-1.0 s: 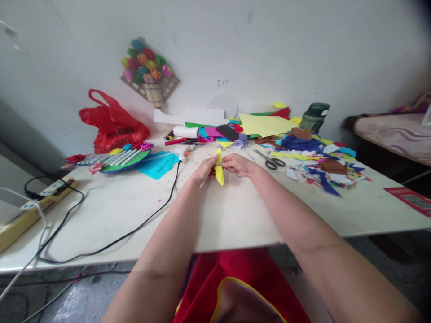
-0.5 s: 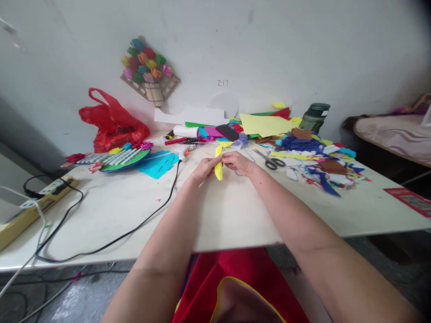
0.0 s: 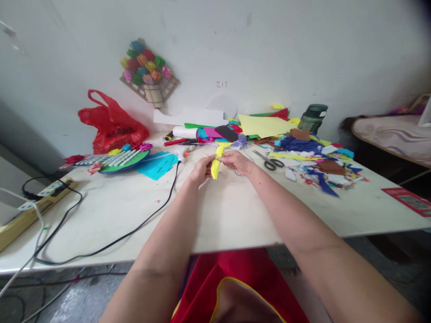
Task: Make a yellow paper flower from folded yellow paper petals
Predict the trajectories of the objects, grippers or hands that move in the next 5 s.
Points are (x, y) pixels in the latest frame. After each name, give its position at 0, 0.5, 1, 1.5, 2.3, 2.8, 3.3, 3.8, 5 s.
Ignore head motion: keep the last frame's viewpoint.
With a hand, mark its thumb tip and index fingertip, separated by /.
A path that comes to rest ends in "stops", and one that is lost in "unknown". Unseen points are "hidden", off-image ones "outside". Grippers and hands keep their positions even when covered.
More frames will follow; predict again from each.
thin purple string: (220, 161) (218, 159) (217, 159) (214, 161) (223, 164) (231, 168) (237, 169) (237, 169) (227, 158)
left hand: (216, 155)/(211, 165) (215, 154)/(215, 157) (212, 155)/(212, 159) (209, 157)/(207, 161) (220, 164)/(214, 167) (226, 166)/(218, 169) (227, 165)/(220, 167) (227, 163)/(219, 169) (227, 157)/(220, 163)
right hand: (218, 160)/(224, 162) (220, 159)/(223, 161) (216, 158)/(224, 163) (214, 159)/(221, 164) (219, 159)/(227, 164) (223, 160)/(228, 164) (228, 161)/(229, 164) (226, 162)/(228, 165) (227, 148)/(232, 148)

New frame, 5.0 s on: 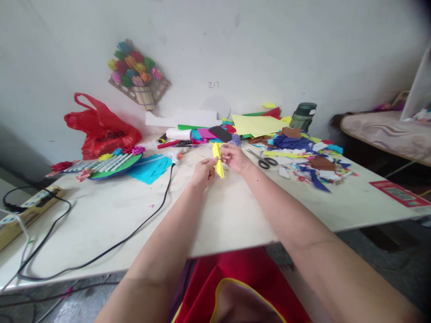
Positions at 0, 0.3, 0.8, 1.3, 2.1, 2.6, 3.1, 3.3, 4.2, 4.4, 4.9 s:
folded yellow paper petals: (218, 161) (215, 158) (208, 160) (210, 162) (215, 166) (214, 165) (212, 162) (211, 160) (213, 158) (213, 158) (217, 148)
left hand: (220, 158)/(215, 164) (216, 156)/(211, 163) (208, 157)/(203, 163) (212, 159)/(205, 165) (213, 161)/(208, 169) (211, 164)/(206, 167) (215, 166)/(211, 167) (213, 164)/(211, 164) (208, 161)/(209, 165) (208, 158)/(209, 163) (214, 160)/(216, 162)
right hand: (221, 149)/(225, 149) (218, 154)/(217, 148) (230, 153)/(232, 150) (213, 159)/(218, 164) (213, 164)/(223, 165) (212, 161)/(220, 164) (213, 162)/(216, 166) (213, 161)/(214, 165) (213, 155)/(215, 160) (214, 155)/(216, 160) (215, 153)/(218, 157)

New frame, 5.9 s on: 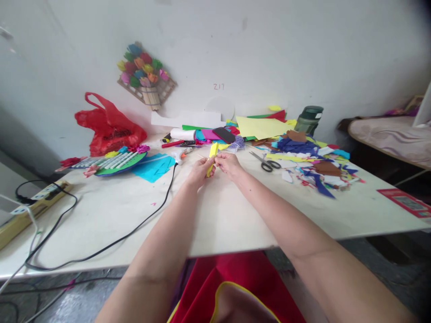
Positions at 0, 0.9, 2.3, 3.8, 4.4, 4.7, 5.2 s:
folded yellow paper petals: (212, 158) (210, 155) (244, 164) (237, 155) (216, 153) (213, 153) (208, 151)
thin purple string: (215, 159) (213, 161) (235, 170) (232, 166) (221, 163) (218, 164) (222, 165)
left hand: (215, 157)/(214, 164) (212, 158)/(209, 163) (240, 169)/(233, 174) (235, 162)/(227, 168) (217, 156)/(212, 163) (213, 156)/(207, 164) (209, 155)/(205, 162)
right hand: (214, 159)/(215, 161) (213, 161)/(213, 166) (232, 129)/(234, 144) (231, 139)/(238, 150) (228, 149)/(230, 153) (226, 151)/(229, 153) (231, 156)/(231, 155)

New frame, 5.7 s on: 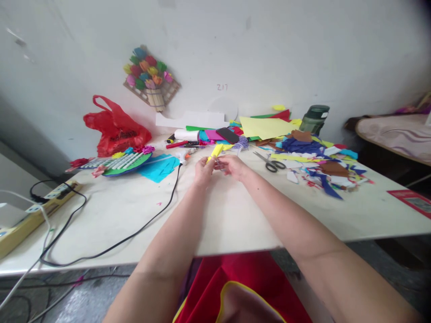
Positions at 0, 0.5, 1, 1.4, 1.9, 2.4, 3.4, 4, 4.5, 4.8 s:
folded yellow paper petals: (215, 153) (216, 153) (215, 152) (217, 153) (217, 151) (220, 160) (219, 177) (221, 182) stops
thin purple string: (220, 164) (220, 162) (221, 165) (221, 165) (222, 164) (226, 166) (221, 169) (221, 172) (220, 170) (228, 161)
left hand: (215, 156)/(214, 164) (215, 157)/(214, 163) (215, 156)/(213, 165) (218, 156)/(217, 163) (217, 155)/(216, 162) (207, 152)/(209, 154) (218, 173)/(221, 168) (220, 177)/(220, 170) (222, 175)/(221, 175) (222, 172)/(219, 175)
right hand: (218, 160)/(216, 160) (215, 159)/(217, 163) (221, 158)/(218, 158) (220, 160)/(218, 161) (216, 159)/(219, 161) (224, 160)/(224, 164) (222, 171)/(227, 173) (220, 173)/(224, 175) (217, 167)/(225, 170) (229, 151)/(230, 153)

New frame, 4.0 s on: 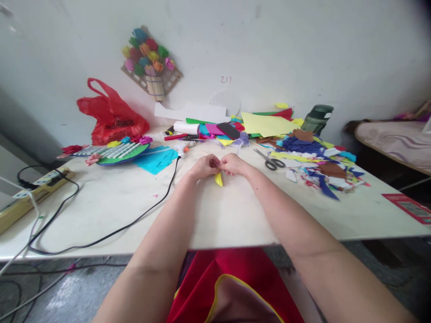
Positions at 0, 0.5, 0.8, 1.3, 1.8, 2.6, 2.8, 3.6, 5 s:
folded yellow paper petals: (219, 178) (219, 178) (221, 176) (222, 173) (224, 170) (223, 170) (223, 171) (216, 170) (220, 172)
thin purple string: (220, 167) (219, 165) (228, 156) (222, 162) (221, 160) (218, 158) stops
left hand: (219, 172)/(219, 165) (221, 170)/(220, 171) (221, 167)/(218, 170) (222, 162)/(219, 166) (221, 158)/(217, 162) (217, 155)/(214, 160) (216, 154)/(213, 159) (214, 153)/(212, 158) (216, 159)/(215, 157)
right hand: (218, 168)/(222, 170) (216, 162)/(224, 165) (230, 146)/(230, 148) (221, 168)/(221, 168) (219, 162)/(220, 164) (216, 162)/(217, 163) (217, 161)/(216, 163) (214, 157)/(216, 160) (214, 162)/(218, 163)

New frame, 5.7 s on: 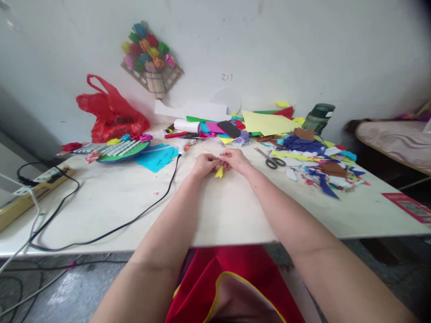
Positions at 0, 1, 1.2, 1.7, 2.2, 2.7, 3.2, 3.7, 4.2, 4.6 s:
right hand: (217, 158)/(220, 158) (219, 163)/(219, 158) (217, 164)/(217, 158) (218, 160)/(215, 160) (219, 159)/(212, 161) (221, 162)/(218, 164) (220, 162)/(215, 163) (220, 165)/(219, 167) stops

